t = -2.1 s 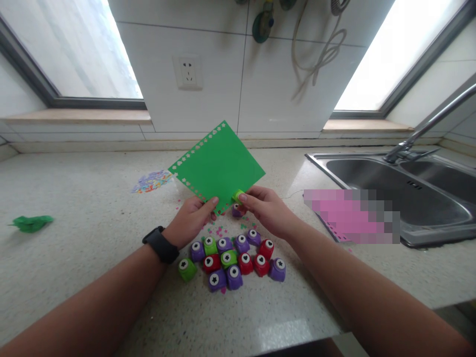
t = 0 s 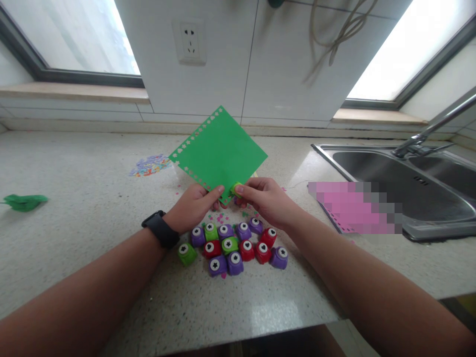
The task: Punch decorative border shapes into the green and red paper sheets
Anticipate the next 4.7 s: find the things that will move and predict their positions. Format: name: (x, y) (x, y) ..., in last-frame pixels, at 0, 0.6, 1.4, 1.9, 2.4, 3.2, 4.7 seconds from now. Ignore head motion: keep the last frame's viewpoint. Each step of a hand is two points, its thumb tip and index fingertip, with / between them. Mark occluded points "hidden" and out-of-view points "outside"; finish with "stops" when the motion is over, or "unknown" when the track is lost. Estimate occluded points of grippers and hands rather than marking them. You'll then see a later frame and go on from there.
green paper sheet: (219, 154) (219, 154) (212, 149) (210, 146) (220, 150) (222, 153) (211, 148)
green craft punch: (237, 189) (237, 189) (244, 184) (240, 205) (236, 212) stops
red craft punch: (247, 250) (247, 250) (247, 250) (247, 250) (247, 250) (247, 250) (249, 191)
left hand: (225, 187)/(219, 210) (225, 187)/(220, 210) (221, 182)/(218, 204) (216, 179)/(219, 191) (216, 180)/(222, 190) (223, 188)/(215, 199) (219, 181)/(213, 198)
right hand: (233, 187)/(236, 198) (234, 188)/(236, 197) (243, 181)/(242, 188) (234, 210)/(233, 206) (235, 211)/(233, 211) (252, 173)/(253, 189) (253, 197)/(254, 187)

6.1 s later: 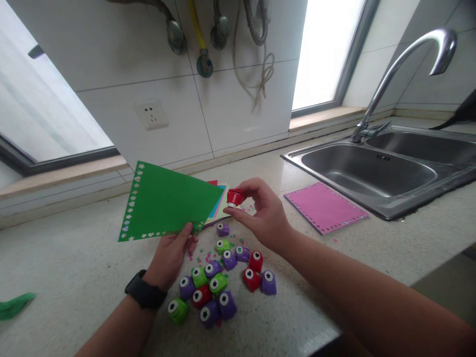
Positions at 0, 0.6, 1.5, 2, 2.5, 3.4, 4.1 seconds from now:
green paper sheet: (167, 202) (169, 204) (182, 200) (188, 200) stops
red craft punch: (235, 198) (233, 199) (225, 207) (215, 221) (213, 225) stops
left hand: (192, 224)/(195, 233) (194, 225)/(196, 234) (198, 227)/(194, 249) (203, 229)/(200, 243) (204, 231)/(206, 237) stops
right hand: (226, 210)/(238, 193) (225, 211)/(235, 194) (220, 213)/(221, 205) (213, 222)/(214, 223) (209, 222)/(216, 229) stops

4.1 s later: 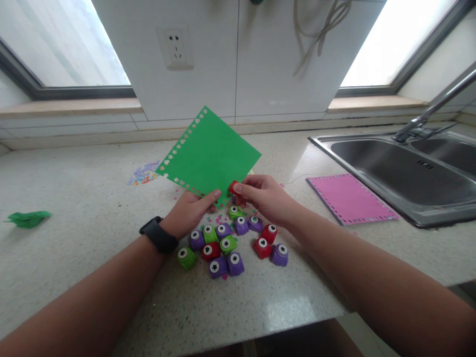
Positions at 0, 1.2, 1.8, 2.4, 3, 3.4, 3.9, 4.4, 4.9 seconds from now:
green paper sheet: (209, 156) (207, 155) (209, 152) (198, 148) (199, 154) (219, 166) (230, 159) (229, 156) (230, 154)
red craft punch: (235, 188) (236, 190) (238, 190) (246, 191) (246, 206) stops
left hand: (223, 191)/(222, 199) (222, 193)/(217, 209) (222, 194)/(218, 204) (211, 184)/(219, 192) (205, 189)/(216, 188) (212, 198)/(217, 203) (214, 194)/(221, 205) (207, 194)/(226, 198) (205, 192)/(222, 199)
right hand: (231, 187)/(235, 195) (230, 191)/(238, 194) (232, 191)/(238, 190) (242, 190)/(248, 196) (245, 207)/(245, 207) (253, 168)/(252, 176) (254, 166)/(257, 173) stops

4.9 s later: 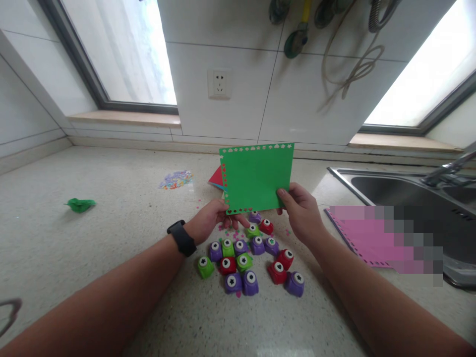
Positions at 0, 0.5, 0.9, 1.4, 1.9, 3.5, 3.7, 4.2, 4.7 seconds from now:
green paper sheet: (257, 178) (253, 182) (250, 186) (241, 187) (236, 180) (234, 178) (228, 175) (222, 177) (222, 176)
purple craft punch: (257, 245) (257, 245) (257, 245) (257, 245) (257, 245) (261, 216) (278, 195) (293, 191) (290, 197)
left hand: (231, 208)/(244, 217) (232, 203)/(245, 216) (238, 203)/(245, 203) (243, 203)/(246, 195) (238, 199)/(239, 197) (236, 197)/(235, 199) (234, 195)/(232, 191) (231, 198)/(225, 213) (230, 198)/(224, 219)
right hand: (278, 190)/(279, 195) (276, 192)/(276, 196) (273, 193)/(274, 199) (273, 193)/(272, 195) (268, 241)/(272, 239) (262, 220)/(263, 211) (281, 194)/(286, 192) (286, 198)/(301, 185) (282, 207)/(293, 192)

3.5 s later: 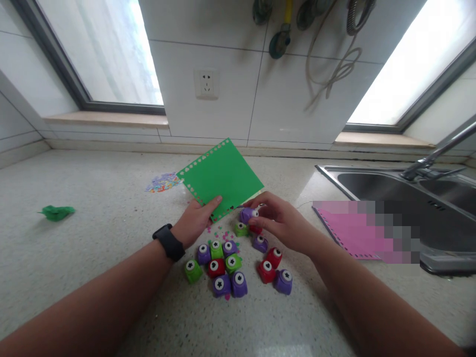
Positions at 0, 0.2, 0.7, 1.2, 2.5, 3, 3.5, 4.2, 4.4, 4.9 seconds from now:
green paper sheet: (221, 178) (215, 176) (210, 178) (210, 177) (225, 182) stops
purple craft punch: (248, 215) (265, 193) (281, 188) (279, 194) (259, 201) (250, 208) (246, 210) stops
left hand: (224, 197)/(223, 199) (222, 195)/(221, 192) (218, 198)/(213, 214) (218, 199)/(212, 220) (230, 205)/(228, 199) (232, 205)/(231, 199) (231, 205)/(234, 197) stops
right hand: (249, 219)/(251, 211) (267, 193)/(273, 191) (271, 196)/(286, 182) (267, 205)/(279, 190) (255, 200)/(255, 208) (248, 206)/(249, 213) (243, 208)/(246, 217) stops

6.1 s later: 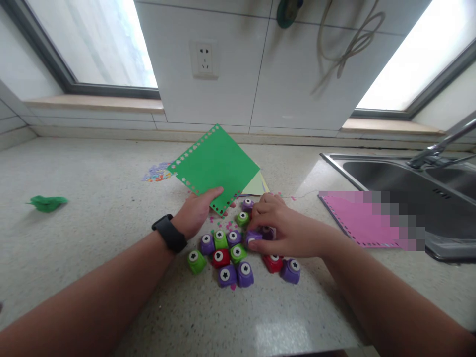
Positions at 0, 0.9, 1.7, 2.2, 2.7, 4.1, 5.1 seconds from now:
purple craft punch: (253, 240) (251, 232) (253, 219) stops
purple craft punch: (268, 233) (268, 233) (268, 233) (268, 233) (267, 231) (265, 219) (265, 219)
purple craft punch: (291, 270) (291, 270) (291, 270) (291, 270) (291, 270) (277, 248) (292, 177)
right hand: (249, 249)/(250, 240) (250, 232)/(255, 233) (252, 217)/(252, 215) (255, 215)/(255, 217) (266, 235)/(274, 234) (285, 247)/(285, 247) (290, 187)/(298, 174)

